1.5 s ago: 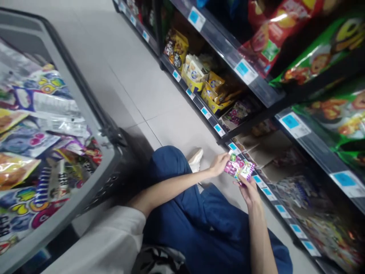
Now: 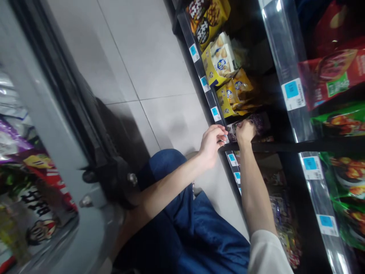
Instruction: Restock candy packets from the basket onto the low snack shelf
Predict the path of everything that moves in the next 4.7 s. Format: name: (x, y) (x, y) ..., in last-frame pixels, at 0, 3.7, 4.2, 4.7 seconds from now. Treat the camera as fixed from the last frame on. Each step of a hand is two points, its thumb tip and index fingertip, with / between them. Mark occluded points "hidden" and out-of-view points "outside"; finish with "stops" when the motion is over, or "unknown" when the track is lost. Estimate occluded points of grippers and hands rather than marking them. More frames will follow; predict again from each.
right hand: (241, 127)/(241, 125) outside unknown

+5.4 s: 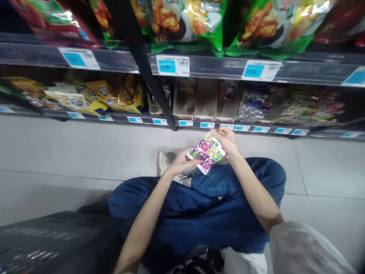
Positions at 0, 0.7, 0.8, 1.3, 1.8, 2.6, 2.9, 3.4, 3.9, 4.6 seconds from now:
purple grape candy packet: (206, 152) (198, 141) (198, 141) (198, 139) (199, 139) (198, 140) (198, 138) (193, 137) (187, 143) (139, 106)
left hand: (201, 162)/(200, 152) (196, 156)/(193, 144) (196, 155)/(193, 144) (196, 152)/(192, 142) (197, 156)/(204, 149) (198, 158)/(205, 153) (195, 153)/(199, 143) (187, 146)/(185, 141) (180, 145)/(180, 142) (170, 139)/(174, 137)
right hand: (210, 130)/(218, 133) (206, 132)/(205, 134) (206, 132)/(205, 134) (206, 132)/(208, 133) (212, 130)/(192, 134) (211, 131)/(193, 135) (205, 133)/(195, 136) (196, 139)/(198, 137) (188, 152)/(189, 141) (146, 99)/(148, 93)

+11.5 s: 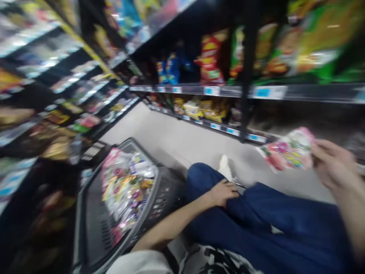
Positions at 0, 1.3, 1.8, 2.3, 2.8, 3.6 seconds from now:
pink peach candy packet: (288, 151) (272, 170) (264, 169) (255, 175) (261, 170) (256, 171)
left hand: (228, 206)/(238, 198) (256, 181)/(254, 176) (255, 180)/(250, 179) (260, 193)/(266, 192) (258, 193)/(268, 191) (256, 190)/(259, 180)
right hand: (298, 133)/(295, 136) (285, 161)/(281, 162) (274, 159)/(272, 160) (254, 165)/(249, 172) (274, 160)/(251, 162) (261, 163)/(248, 167)

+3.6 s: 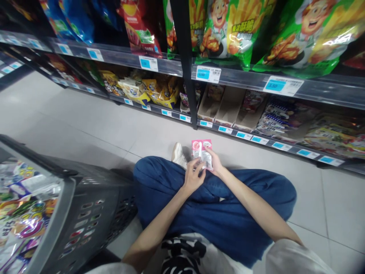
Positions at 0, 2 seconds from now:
right hand: (205, 146)/(196, 152) (202, 158)/(207, 145)

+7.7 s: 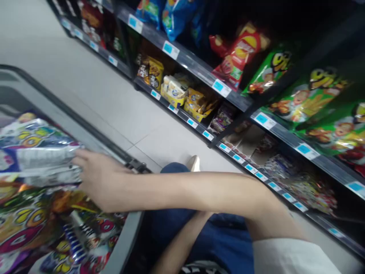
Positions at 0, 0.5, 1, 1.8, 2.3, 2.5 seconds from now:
red strawberry candy packet: hidden hidden (218, 164) (233, 179) stops

